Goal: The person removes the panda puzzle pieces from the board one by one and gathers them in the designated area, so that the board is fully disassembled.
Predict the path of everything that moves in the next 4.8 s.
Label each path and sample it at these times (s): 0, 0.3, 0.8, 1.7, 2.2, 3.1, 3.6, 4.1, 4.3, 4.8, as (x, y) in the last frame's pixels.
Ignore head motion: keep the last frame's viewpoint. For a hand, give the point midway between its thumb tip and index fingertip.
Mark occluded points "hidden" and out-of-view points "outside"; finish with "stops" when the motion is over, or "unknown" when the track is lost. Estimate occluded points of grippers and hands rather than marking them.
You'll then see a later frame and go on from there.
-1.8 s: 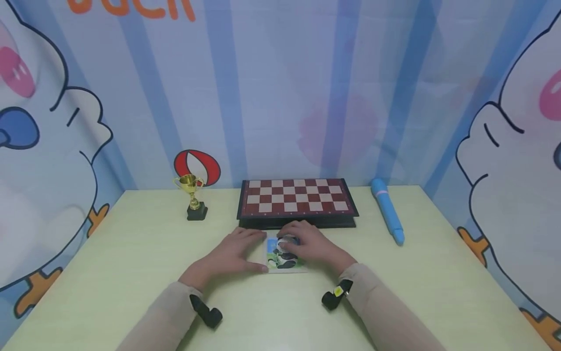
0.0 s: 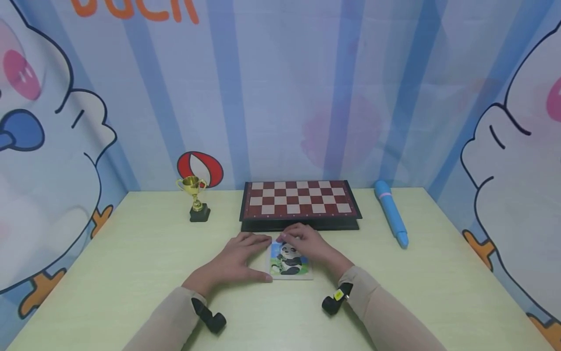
blue sky corner puzzle piece: (277, 248) (278, 245) (279, 246) (325, 243) stops
right hand: (280, 234) (279, 232) (276, 240) (318, 233) (320, 234) (320, 230) (310, 232) (279, 240) stops

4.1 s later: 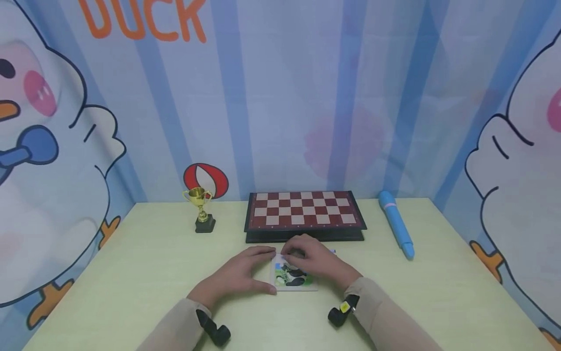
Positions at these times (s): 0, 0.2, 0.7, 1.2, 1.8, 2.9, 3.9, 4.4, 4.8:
panda face puzzle piece: (293, 257) (293, 257) (293, 257) (293, 257) (291, 257) (291, 256) (317, 247) (338, 250) (341, 253)
right hand: (283, 249) (284, 250) (285, 250) (285, 249) (284, 251) (284, 251) (309, 239) (329, 239) (337, 243)

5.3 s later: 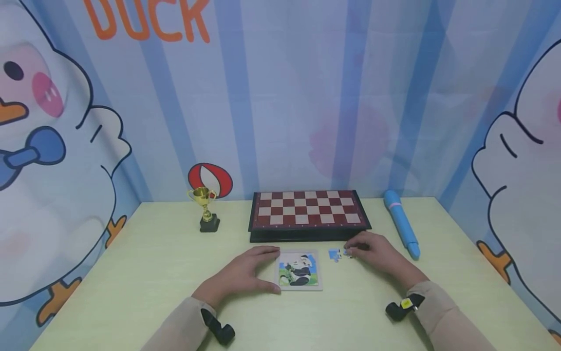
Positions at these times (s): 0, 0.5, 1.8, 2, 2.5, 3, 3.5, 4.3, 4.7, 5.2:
panda ear and sky corner puzzle piece: (309, 258) (309, 258) (309, 258) (309, 258) (308, 258) (308, 256) (309, 255) (316, 257) (332, 254) (360, 254)
right hand: (341, 243) (341, 243) (331, 241) (314, 246) (301, 252) (303, 251) (304, 246) (311, 243) (324, 240) (351, 240)

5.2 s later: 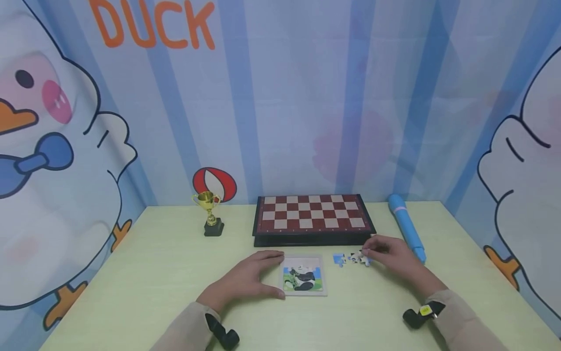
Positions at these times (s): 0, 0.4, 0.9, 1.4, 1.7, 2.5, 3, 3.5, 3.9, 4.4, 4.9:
right hand: (355, 245) (364, 242) (365, 246) (365, 246) (364, 245) (371, 230) (332, 238) (287, 260) stops

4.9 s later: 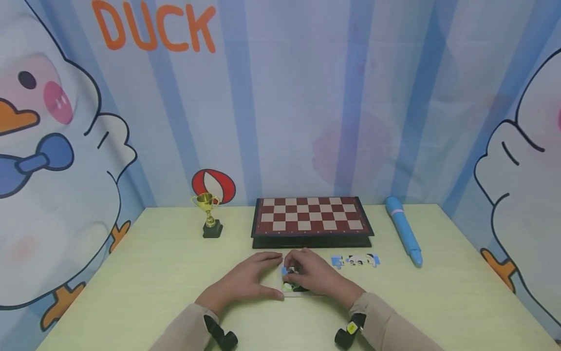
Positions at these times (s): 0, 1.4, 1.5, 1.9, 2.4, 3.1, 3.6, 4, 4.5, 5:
sky and bamboo edge puzzle piece: (287, 272) (290, 266) (293, 264) (319, 264) (336, 273) (339, 276) stops
right hand: (283, 265) (286, 256) (289, 255) (312, 255) (329, 263) (332, 266) (332, 266) (334, 258) (333, 258) (327, 257)

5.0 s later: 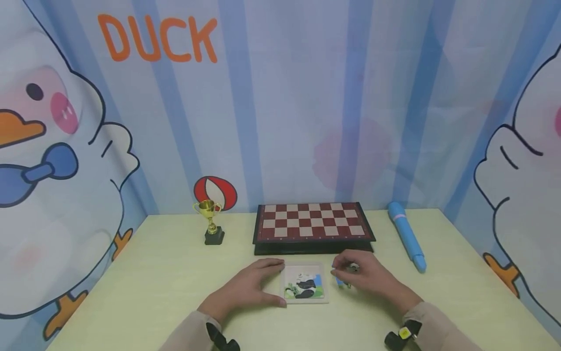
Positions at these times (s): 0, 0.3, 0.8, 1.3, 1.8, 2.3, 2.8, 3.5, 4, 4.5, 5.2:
panda chin and chest puzzle piece: (304, 282) (304, 282) (304, 282) (305, 279) (305, 278) (304, 276) (305, 276) (304, 275) (303, 275) (308, 273) (340, 266)
right hand: (329, 263) (312, 262) (298, 269) (298, 270) (298, 269) (296, 266) (296, 267) (296, 266) (295, 266) (300, 265) (330, 257)

